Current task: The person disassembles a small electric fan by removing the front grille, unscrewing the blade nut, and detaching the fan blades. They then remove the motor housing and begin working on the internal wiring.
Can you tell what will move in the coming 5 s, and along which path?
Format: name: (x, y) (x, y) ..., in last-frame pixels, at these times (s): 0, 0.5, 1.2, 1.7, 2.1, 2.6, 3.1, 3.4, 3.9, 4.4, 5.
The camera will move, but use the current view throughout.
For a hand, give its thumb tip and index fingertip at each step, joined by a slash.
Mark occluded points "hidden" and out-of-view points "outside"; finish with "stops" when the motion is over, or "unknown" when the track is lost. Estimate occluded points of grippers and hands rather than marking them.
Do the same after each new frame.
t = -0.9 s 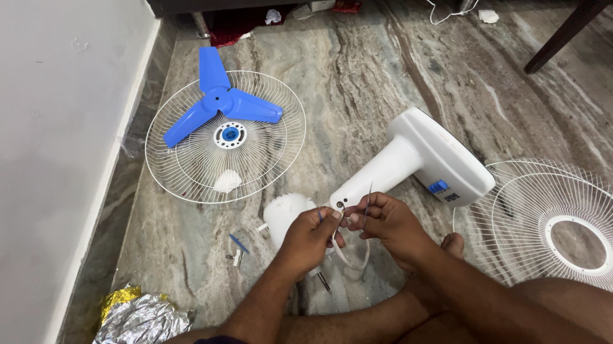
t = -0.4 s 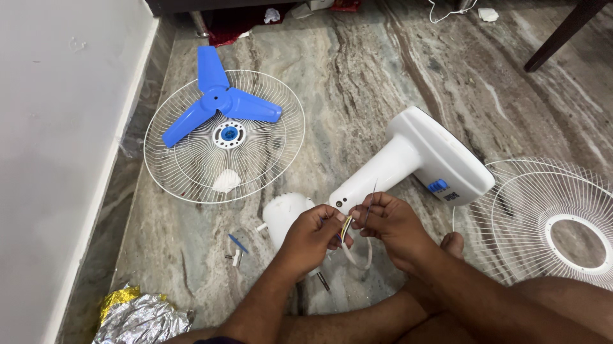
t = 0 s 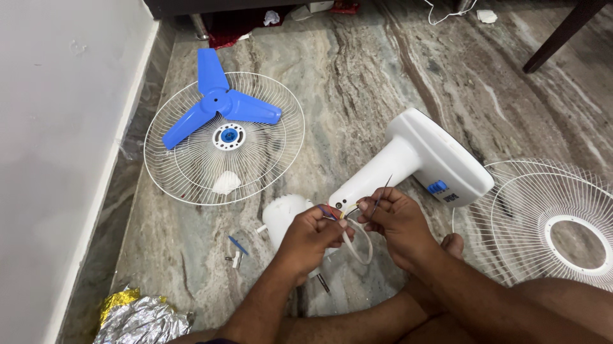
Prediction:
small blue-handled scissors: (378, 201) (365, 214) (369, 208) (370, 206) (368, 206) (344, 226) (345, 227) (345, 227) (348, 225) (347, 226) (347, 231)
white cable with colored wires: (346, 236) (337, 236) (335, 234) (335, 235) (334, 237) (324, 236) stops
left hand: (343, 222)/(344, 220) (338, 215)/(338, 216) (335, 214)/(335, 216) (337, 212)/(341, 219) (342, 222)/(344, 224) (333, 215)/(334, 215) stops
right hand: (367, 204)/(370, 199) (356, 223)/(359, 219) (357, 216)/(359, 211) (357, 215)/(361, 208) (355, 217)/(359, 211) (336, 248)/(342, 245) (337, 246)/(340, 247) (337, 245)/(348, 251) (341, 243)/(352, 232) (341, 245)/(358, 241) (340, 247)/(356, 255)

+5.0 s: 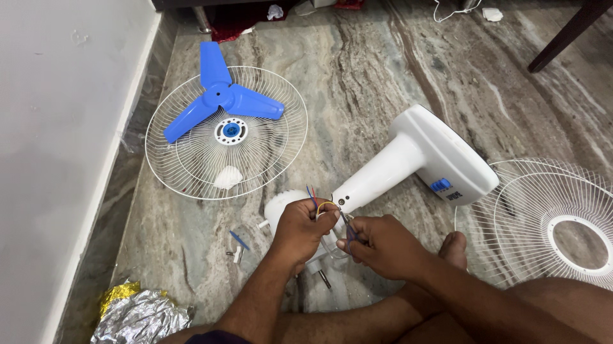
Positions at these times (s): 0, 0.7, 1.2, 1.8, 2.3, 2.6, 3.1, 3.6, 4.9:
small blue-handled scissors: (349, 227) (348, 226) (348, 229) (347, 228) (348, 228) (348, 228) (360, 217) (358, 218) (353, 220)
right hand: (342, 244)/(358, 252) (339, 244)/(353, 252) (340, 246)/(357, 252) (340, 245)/(352, 255) (339, 246)/(353, 254) (340, 248)/(355, 253) (367, 234)/(354, 200) (359, 233)/(353, 206) (354, 238)/(351, 215)

